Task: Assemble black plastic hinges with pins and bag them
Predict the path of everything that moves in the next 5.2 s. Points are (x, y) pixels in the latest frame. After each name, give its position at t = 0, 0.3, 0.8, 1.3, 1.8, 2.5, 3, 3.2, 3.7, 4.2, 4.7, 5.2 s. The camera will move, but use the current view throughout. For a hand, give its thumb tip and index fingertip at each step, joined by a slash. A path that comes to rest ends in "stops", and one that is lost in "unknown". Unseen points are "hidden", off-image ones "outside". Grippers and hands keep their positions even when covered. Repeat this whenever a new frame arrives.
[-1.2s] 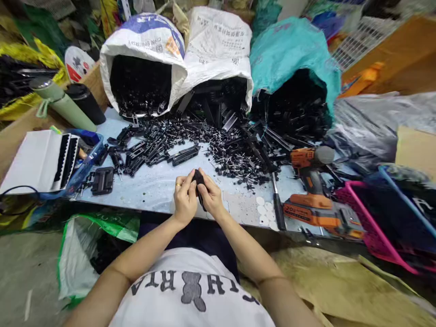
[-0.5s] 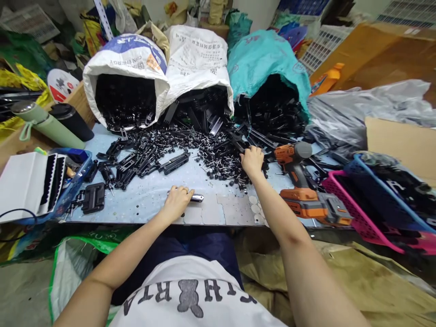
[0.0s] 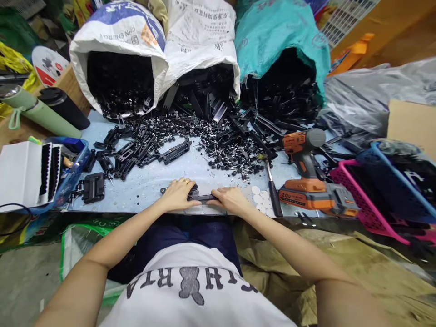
black plastic hinge body: (180, 190) (177, 192) (189, 189) (189, 189) (183, 189) (185, 188) (186, 190) (187, 191) (187, 192) (187, 190) (190, 193) (196, 236)
long black plastic hinge arm: (213, 197) (210, 196) (214, 193) (214, 193) (214, 193) (214, 192) (217, 193) (217, 191) (215, 194) (219, 195) (217, 200) (210, 239)
left hand: (198, 202)/(194, 187) (198, 202)/(191, 191) (207, 158)/(211, 155) (204, 155)/(204, 154) (168, 185)/(166, 182) (169, 190)/(171, 186) (202, 202)/(198, 187) (201, 201)/(197, 187) (192, 202)/(190, 198) (181, 202)/(178, 205) (198, 196)/(188, 195) (178, 250)/(194, 214)
right hand: (208, 203)/(216, 198) (206, 201)/(213, 194) (212, 171)/(215, 168) (212, 179)/(209, 178) (202, 190)/(199, 189) (203, 194)/(198, 185) (204, 197)/(201, 185) (205, 200)/(200, 189) (200, 195)/(195, 183) (172, 193)/(166, 189) (215, 205)/(226, 201) (187, 195)/(171, 196)

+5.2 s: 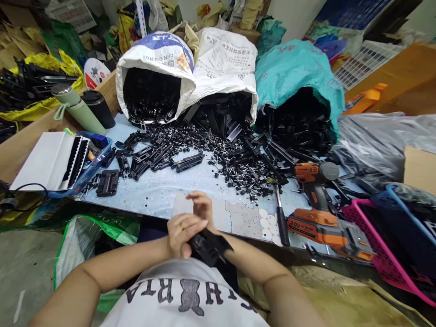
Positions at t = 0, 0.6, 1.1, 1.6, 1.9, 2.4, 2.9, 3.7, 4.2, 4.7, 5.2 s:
black plastic hinge body: (206, 245) (194, 173) (192, 169) stops
black plastic hinge body: hidden hidden (213, 116) (218, 169) (207, 194) (209, 198) (208, 196) (194, 196) (191, 198) stops
short black plastic hinge link: hidden hidden (136, 139) (169, 153) (198, 183) (204, 190) hidden hidden hidden hidden hidden
long black plastic hinge arm: hidden hidden hidden hidden hidden hidden (253, 148) (221, 213) (220, 208) (218, 203) (218, 202)
left hand: (189, 255)/(207, 223) (195, 181)/(197, 173) (147, 140)/(147, 138) (171, 155)/(170, 149) (199, 186)/(200, 177) (202, 190)/(205, 178) (205, 198)/(212, 197) (207, 201)/(209, 194) (208, 211)/(208, 199) (210, 210)/(210, 197) (210, 207)/(209, 195)
right hand: (199, 204)/(182, 202) (193, 151)/(195, 145) (212, 123)/(216, 113) (217, 156)/(208, 160) (208, 180)/(202, 172) (209, 192)/(206, 176) (247, 148)/(250, 147) (222, 219)/(227, 214) (218, 210)/(223, 207) (218, 209)/(221, 204) (218, 205)/(222, 202)

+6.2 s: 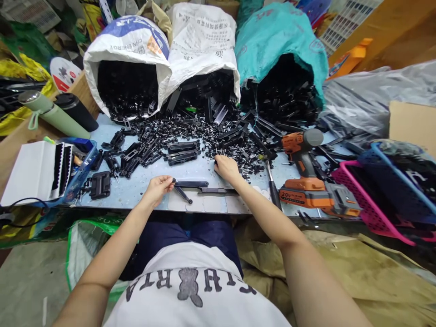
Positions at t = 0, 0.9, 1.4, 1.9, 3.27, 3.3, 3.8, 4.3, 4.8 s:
black plastic hinge body: (191, 184) (192, 185) (198, 186) (216, 236) (179, 164) stops
long black plastic hinge arm: (217, 192) (217, 192) (217, 191) (235, 241) hidden hidden hidden hidden hidden
black plastic hinge body: hidden hidden hidden hidden (201, 163) (200, 172) (209, 183) stops
short black plastic hinge link: hidden hidden hidden hidden (180, 181) (180, 183) (183, 199) (174, 193) (312, 164)
left hand: (174, 180)/(172, 180) (184, 185)/(184, 177) (199, 193)/(198, 180) (201, 203)/(203, 200) (176, 181)/(177, 175) (178, 186)/(179, 180) (186, 202)/(185, 197) (174, 187)/(178, 190) (189, 187)/(189, 177)
right hand: (218, 164)/(217, 163) (209, 184)/(204, 182) (210, 194)/(217, 186) (204, 201)/(189, 193) (199, 166)/(198, 157) (199, 175)/(198, 164) (189, 200)/(194, 202) (179, 198)/(186, 206) (307, 159)/(295, 169)

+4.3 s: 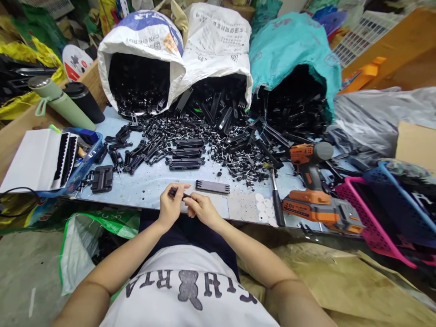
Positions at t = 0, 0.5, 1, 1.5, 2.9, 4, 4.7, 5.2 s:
black plastic hinge body: (213, 187) (213, 187) (213, 187) (213, 187) (201, 185) (191, 189) (186, 190) (185, 192)
short black plastic hinge link: (180, 194) (324, 177) hidden hidden hidden hidden hidden hidden
short black plastic hinge link: hidden hidden hidden (131, 154) (188, 175) (183, 203) hidden hidden
long black plastic hinge arm: hidden hidden hidden hidden hidden (220, 169) (214, 201) (214, 196)
left hand: (181, 188)/(184, 191) (196, 189)/(194, 179) (189, 189)/(187, 182) (141, 157)/(138, 153) (188, 181)/(189, 167) (197, 169)/(197, 165) (209, 208)/(205, 188) (209, 205)/(202, 190)
right hand: (184, 200)/(190, 208) (318, 172)/(305, 180) outside (395, 158)/(395, 140) (197, 186)/(194, 169) (236, 162)/(249, 148) (213, 205)/(216, 201) (215, 200)/(217, 195)

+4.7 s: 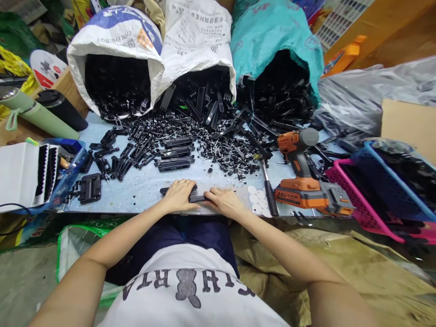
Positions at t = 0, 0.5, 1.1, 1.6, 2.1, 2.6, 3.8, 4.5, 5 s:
black plastic hinge body: (178, 190) (177, 192) (190, 191) (185, 190) (185, 192) (187, 192) (168, 174) (161, 173) (161, 173)
long black plastic hinge arm: (206, 198) (206, 194) (214, 194) (214, 194) (214, 194) (217, 193) hidden hidden hidden
black plastic hinge body: hidden hidden hidden hidden hidden hidden hidden (216, 125) (202, 180)
short black plastic hinge link: hidden hidden hidden hidden hidden hidden hidden (132, 157) (151, 161)
left hand: (200, 206)/(196, 186) (200, 203)/(193, 188) (213, 168)/(214, 168) (166, 184)/(164, 190) (172, 186)/(170, 182) (193, 203)/(195, 190) (180, 183)/(180, 171) (143, 159)/(143, 156) (158, 168)/(154, 157)
right hand: (204, 203)/(208, 198) (205, 197)/(208, 192) (222, 170)/(222, 167) (217, 174)/(212, 170) (205, 187)/(206, 187) (202, 194)/(199, 192) (201, 117)/(205, 113) (213, 117)/(213, 124) (199, 175)/(194, 167)

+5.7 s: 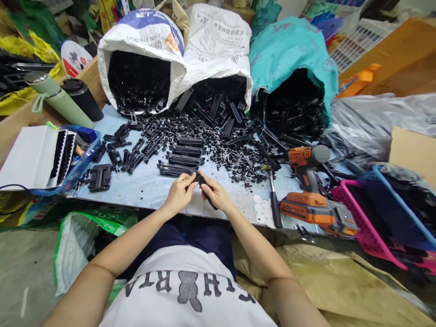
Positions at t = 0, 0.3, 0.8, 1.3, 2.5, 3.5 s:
black plastic hinge body: (206, 190) (202, 189) (193, 191) (184, 192) (197, 193) (194, 192)
short black plastic hinge link: (191, 179) (195, 180) hidden hidden (187, 202) (187, 202)
long black plastic hinge arm: hidden hidden (270, 153) (212, 202) (225, 202) (225, 202)
left hand: (197, 183)/(199, 174) (193, 186)/(196, 175) (192, 191)/(202, 188) (204, 209)/(199, 190) (200, 166)/(204, 162) (180, 193)/(183, 190)
right hand: (200, 187)/(197, 172) (197, 191)/(195, 173) (270, 149)/(270, 149) (208, 206)/(213, 203) (229, 172)/(228, 171) (214, 198)/(209, 193)

